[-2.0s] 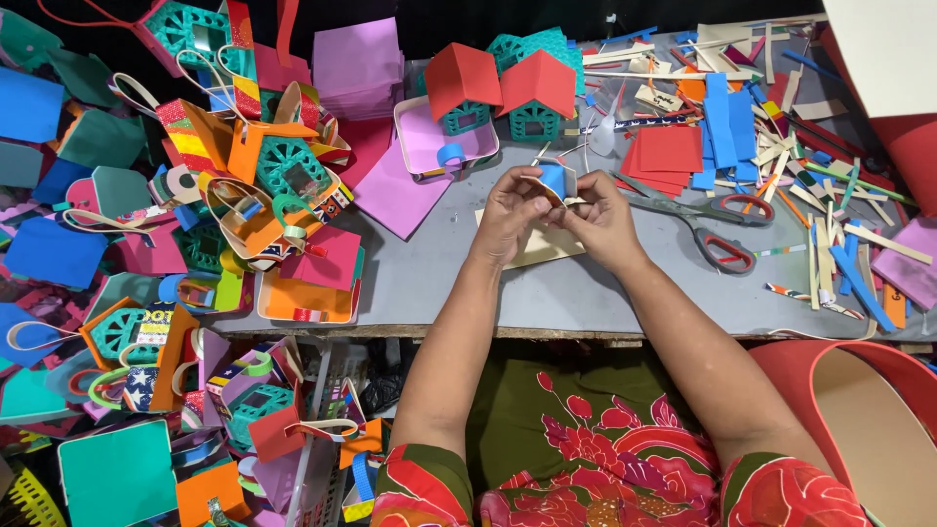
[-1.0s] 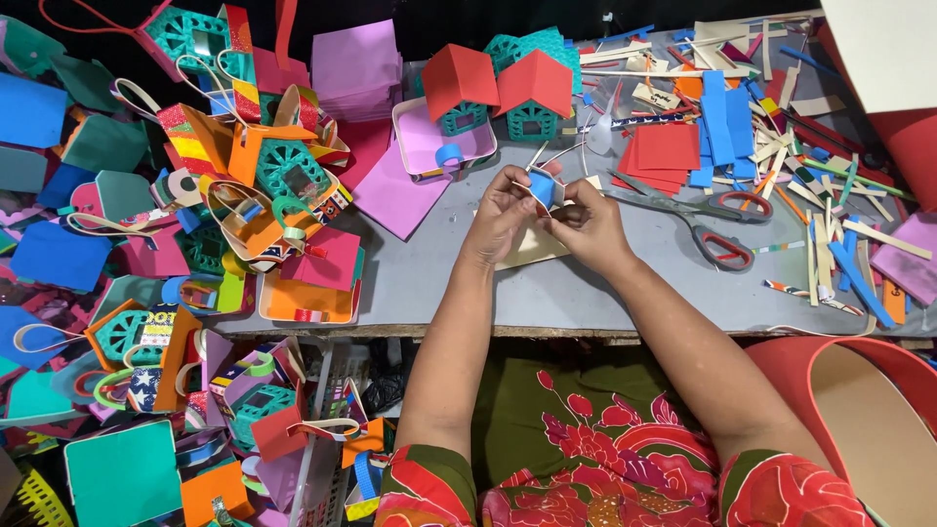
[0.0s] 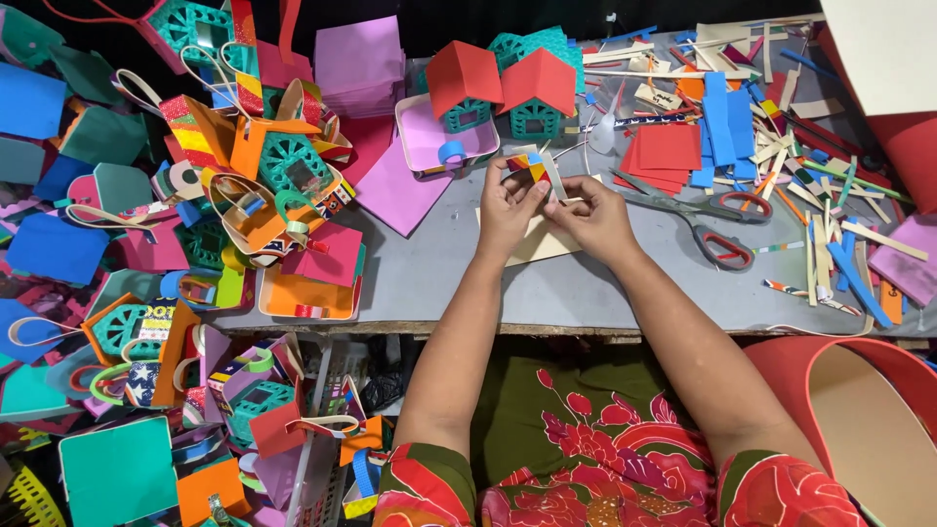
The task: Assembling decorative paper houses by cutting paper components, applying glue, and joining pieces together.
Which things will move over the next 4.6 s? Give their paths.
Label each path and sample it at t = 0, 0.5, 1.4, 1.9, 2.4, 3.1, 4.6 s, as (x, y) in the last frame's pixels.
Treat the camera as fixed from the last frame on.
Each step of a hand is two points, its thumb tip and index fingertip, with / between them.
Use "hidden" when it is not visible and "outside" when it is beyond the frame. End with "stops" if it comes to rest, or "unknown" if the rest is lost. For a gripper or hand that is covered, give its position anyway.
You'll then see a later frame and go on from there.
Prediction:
small blue and patterned craft piece: (536, 171) (528, 162) (497, 150) (530, 160) (530, 164) stops
gray scissors with red-lined handles: (693, 214) (693, 214) (693, 218) (601, 174) (590, 186) (586, 192) (595, 183)
left hand: (545, 184)/(522, 159) (540, 180)/(515, 147) (506, 166)/(472, 143) (535, 178)/(516, 148) (534, 178)/(517, 147) (529, 183)/(515, 149) (528, 183)/(518, 153)
right hand: (549, 209)/(558, 182) (582, 186)/(585, 162) (715, 244)/(733, 224) (606, 205)/(611, 174) (583, 215)/(599, 201) (588, 220)/(601, 204) (594, 211)/(607, 201)

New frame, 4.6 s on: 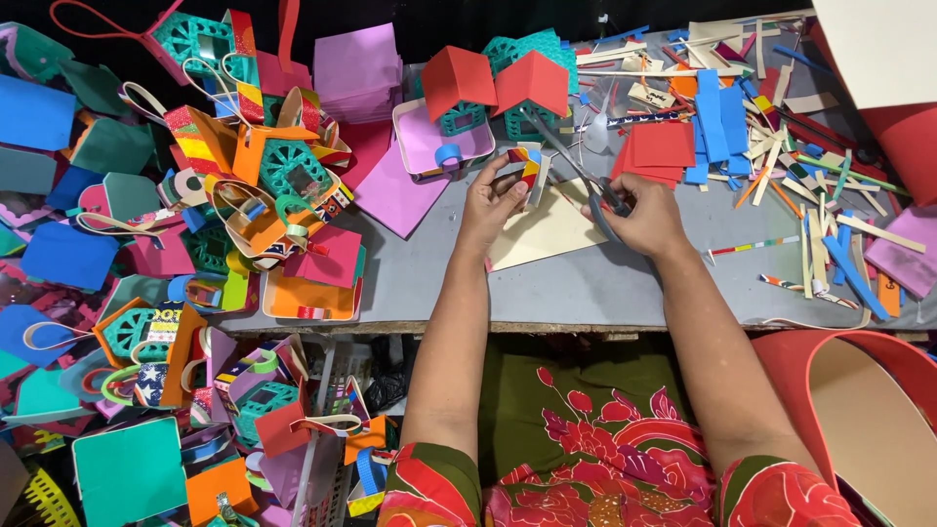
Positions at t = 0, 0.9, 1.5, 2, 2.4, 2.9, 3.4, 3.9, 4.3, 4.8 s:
gray scissors with red-lined handles: (590, 183) (582, 188) (582, 188) (581, 187) (586, 178) (570, 193) (569, 194) (569, 194) (578, 186) (576, 189)
right hand: (591, 210)/(604, 200) (592, 215)/(604, 201) (591, 214)/(602, 200) (587, 214)/(600, 202) (589, 208)/(603, 198) (569, 226)/(590, 212) (567, 226)/(587, 213) (580, 224)/(589, 212) (586, 216)/(602, 205) (586, 221)/(598, 206)

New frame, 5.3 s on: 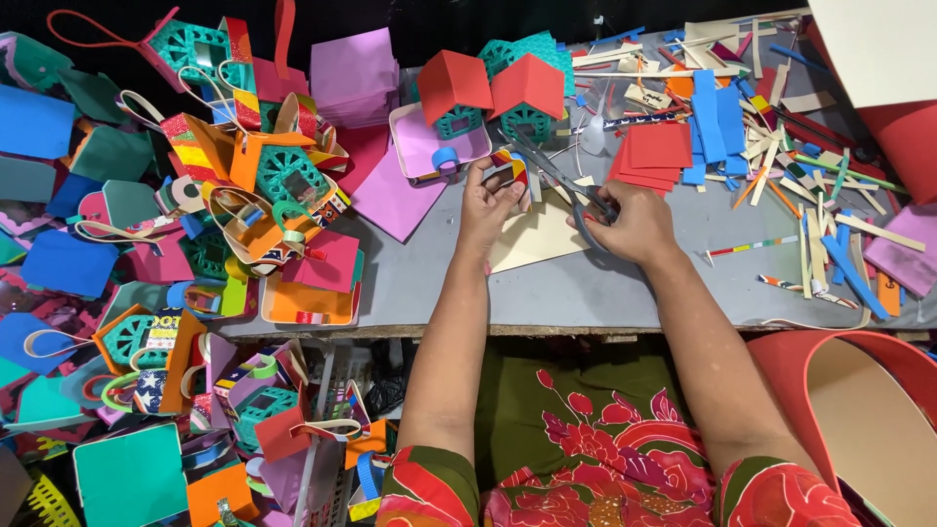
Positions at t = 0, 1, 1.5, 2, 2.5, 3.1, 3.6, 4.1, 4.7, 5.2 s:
small blue and patterned craft piece: (511, 168) (513, 168) (513, 164) (528, 179) (415, 176) (482, 176) (527, 171) (551, 191) (548, 183) (547, 183)
gray scissors with red-lined handles: (574, 192) (694, 139) (685, 142) stops
white glue bottle with thin nozzle: (593, 138) (593, 138) (593, 138) (593, 138) (593, 138) (593, 138) (593, 138) (597, 126) (586, 152) (571, 158)
red-roofed teal house on a purple tray base: (448, 114) (448, 114) (448, 114) (448, 114) (441, 121) (445, 173) stops
left hand: (520, 184)/(501, 160) (515, 179)/(499, 162) (513, 176)/(496, 157) (532, 188)/(506, 170) (406, 189)/(381, 179) (472, 183)/(457, 168) (512, 173)/(502, 157) (539, 194)/(525, 168) (533, 186)/(524, 157) (540, 189)/(531, 170)
right hand: (587, 224)/(597, 209) (675, 174)/(720, 152) (536, 190)/(543, 184) (557, 175)/(552, 192) (462, 185)/(445, 148) (530, 175)/(491, 157) (535, 203)/(552, 194) (585, 138)/(602, 120) (577, 158)/(577, 151) (562, 166)/(570, 152)

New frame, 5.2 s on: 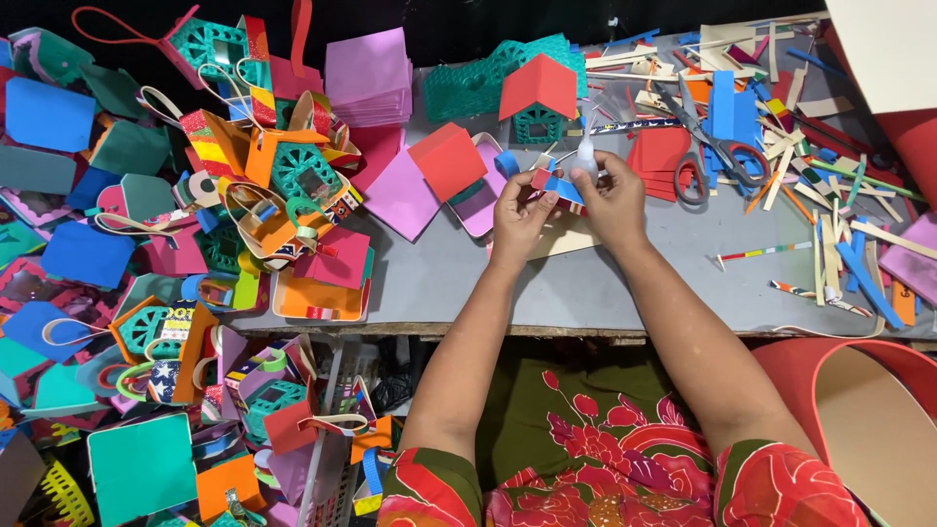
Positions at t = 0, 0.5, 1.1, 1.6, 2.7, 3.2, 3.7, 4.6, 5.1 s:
small blue and patterned craft piece: (559, 186) (568, 195) (574, 200) (574, 201) stops
white glue bottle with thin nozzle: (584, 161) (645, 143) (661, 136) stops
right hand: (576, 170)/(583, 155) (639, 143)/(644, 135) (673, 122)/(658, 129) (672, 122)/(662, 130) (673, 122)/(665, 131) (679, 120)/(668, 127) (674, 124)/(666, 131) stops

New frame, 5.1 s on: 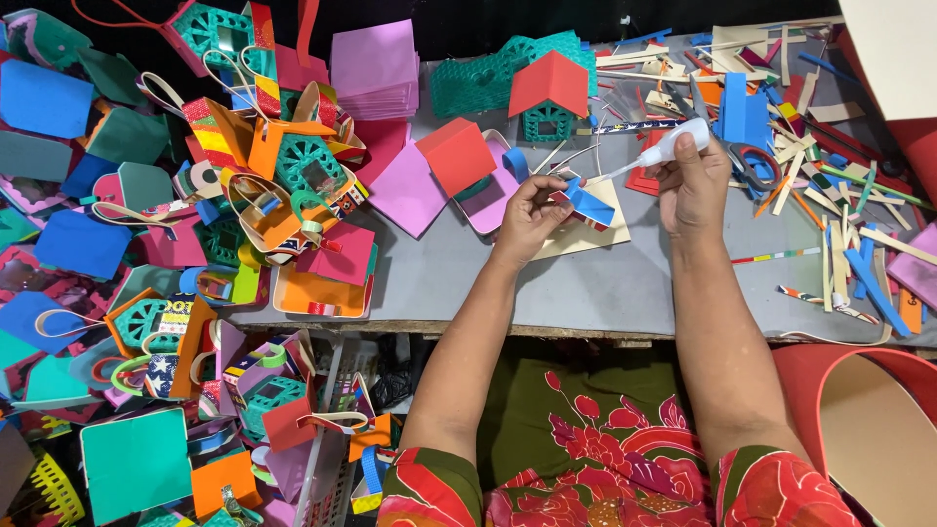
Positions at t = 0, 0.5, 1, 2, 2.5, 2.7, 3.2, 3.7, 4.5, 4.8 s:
small blue and patterned craft piece: (587, 205) (587, 205) (587, 204) (573, 190) stops
white glue bottle with thin nozzle: (675, 142) (675, 142) (683, 138) (693, 142) stops
left hand: (570, 202)/(564, 182) (572, 202)/(565, 182) (573, 203)/(566, 182) (555, 188)/(543, 170) stops
right hand: (684, 129)/(677, 138) (683, 128)/(676, 137) (697, 122)/(686, 133) stops

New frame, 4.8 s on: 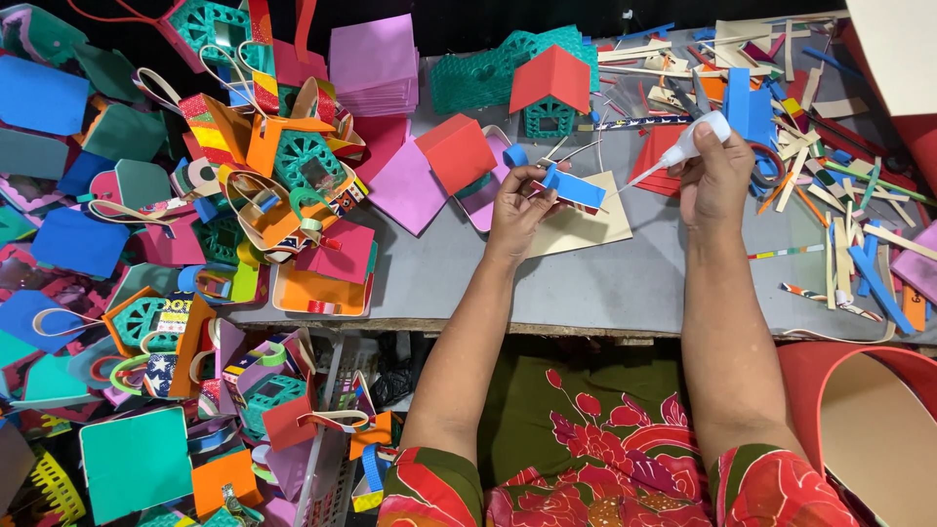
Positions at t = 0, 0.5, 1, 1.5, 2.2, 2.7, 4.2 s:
small blue and patterned craft piece: (574, 189) (573, 188) (574, 190) (567, 183) (550, 173) (551, 170) (601, 218)
white glue bottle with thin nozzle: (695, 139) (696, 138) (687, 126) (640, 122) (630, 124) stops
red-roofed teal house on a purple tray base: (471, 167) (471, 167) (471, 167) (471, 167) (471, 167) (487, 170) (546, 176)
left hand: (558, 187)/(546, 171) (558, 187)/(545, 171) (562, 187)/(549, 167) (552, 183)/(539, 165) (533, 181)/(517, 168) (536, 173)/(518, 157) (589, 234)/(578, 179)
right hand: (699, 121)/(693, 128) (698, 121)/(694, 129) (675, 130)/(688, 119) (633, 134)/(644, 111) (628, 137)/(668, 91) (551, 213)/(555, 207) (622, 214)/(602, 213)

